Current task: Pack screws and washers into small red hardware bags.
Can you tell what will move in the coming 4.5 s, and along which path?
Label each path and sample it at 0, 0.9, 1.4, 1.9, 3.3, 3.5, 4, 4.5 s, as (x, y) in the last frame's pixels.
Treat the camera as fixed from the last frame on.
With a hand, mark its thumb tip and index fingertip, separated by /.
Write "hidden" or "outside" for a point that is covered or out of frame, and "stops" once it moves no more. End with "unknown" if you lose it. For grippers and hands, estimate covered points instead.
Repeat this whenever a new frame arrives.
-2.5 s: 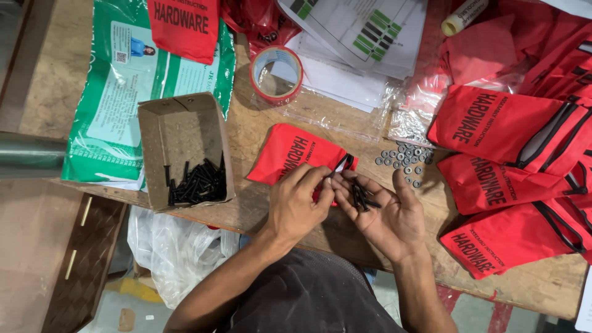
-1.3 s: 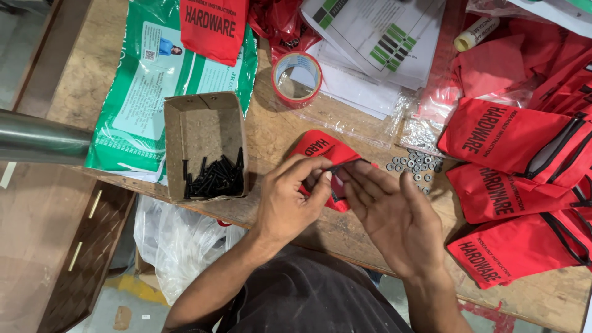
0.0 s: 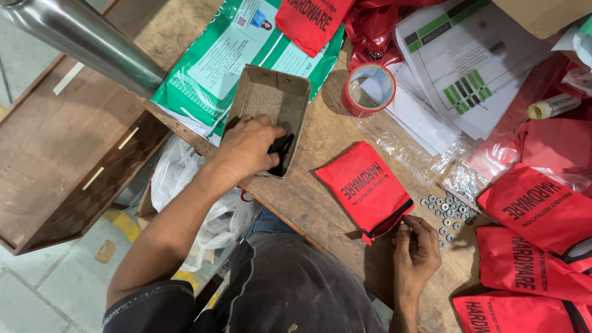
red hardware bag: (364, 191) (507, 216) (545, 208) stops
handful of black screws: hidden hidden hidden hidden (354, 182) (349, 184) (347, 183) (331, 195)
left hand: (273, 163)/(285, 132) (285, 154)/(287, 141) (281, 148)/(285, 138) (272, 146)/(279, 134) (347, 177)/(365, 165) (333, 163)/(364, 163) (317, 157)/(356, 162) (314, 167)/(349, 167)
right hand: (404, 228)/(406, 218) (568, 226)/outside outside (403, 152)/(408, 134) (390, 223)/(391, 215) (393, 221)/(394, 212) (365, 164)/(361, 152) (276, 145)/(265, 139)

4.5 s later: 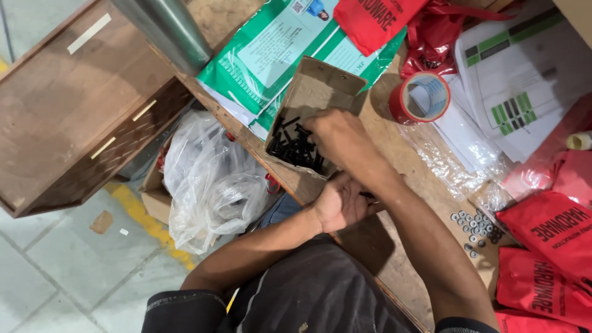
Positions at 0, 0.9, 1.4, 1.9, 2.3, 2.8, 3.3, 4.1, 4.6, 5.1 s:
red hardware bag: (377, 15) (377, 15) (377, 15) (377, 15) (416, 6) outside (463, 215) (441, 210) (439, 203) (453, 213)
handful of black screws: (368, 195) (398, 192) (431, 211) (454, 227) (428, 241) (428, 246) (492, 284) (494, 249) hidden hidden
left hand: (356, 164)/(391, 171) (372, 156)/(416, 176) (404, 173)/(449, 195) (491, 234)/(502, 219) outside outside (470, 206)/(491, 211) (452, 230)/(479, 235) (441, 222)/(464, 230) (442, 210)/(463, 217)
right hand: (321, 135)/(310, 127) (432, 214)/(449, 201) (458, 241)/(443, 214) (442, 230)/(438, 216) (443, 237)/(445, 222) (447, 242)/(444, 228) (534, 296)/(526, 274) (523, 256)/(513, 246) (527, 248)/(514, 236) (566, 271)/(532, 227)

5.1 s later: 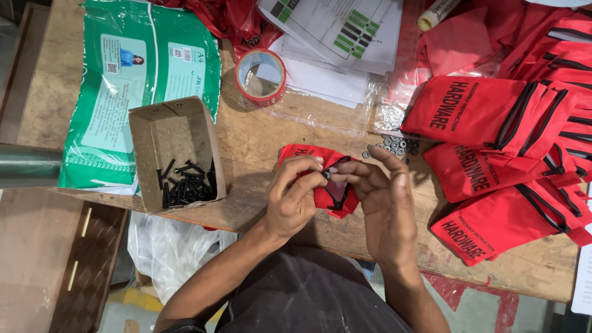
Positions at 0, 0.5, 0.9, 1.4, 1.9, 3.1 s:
red hardware bag: (321, 176) (331, 176) (431, 137) (462, 105) stops
small cardboard box of screws: (177, 154) (177, 154) (177, 154) (165, 173) (192, 186) outside
left hand: (312, 179)/(321, 177) (303, 180)/(317, 177) (336, 192)/(351, 191) (212, 222)/(187, 202) (207, 255)/(207, 236) (291, 186)/(300, 174)
right hand: (403, 177)/(370, 151) (349, 219)/(377, 168) (408, 146)/(424, 141) (429, 157)/(432, 148) (424, 188)/(424, 177) (390, 190)/(389, 177)

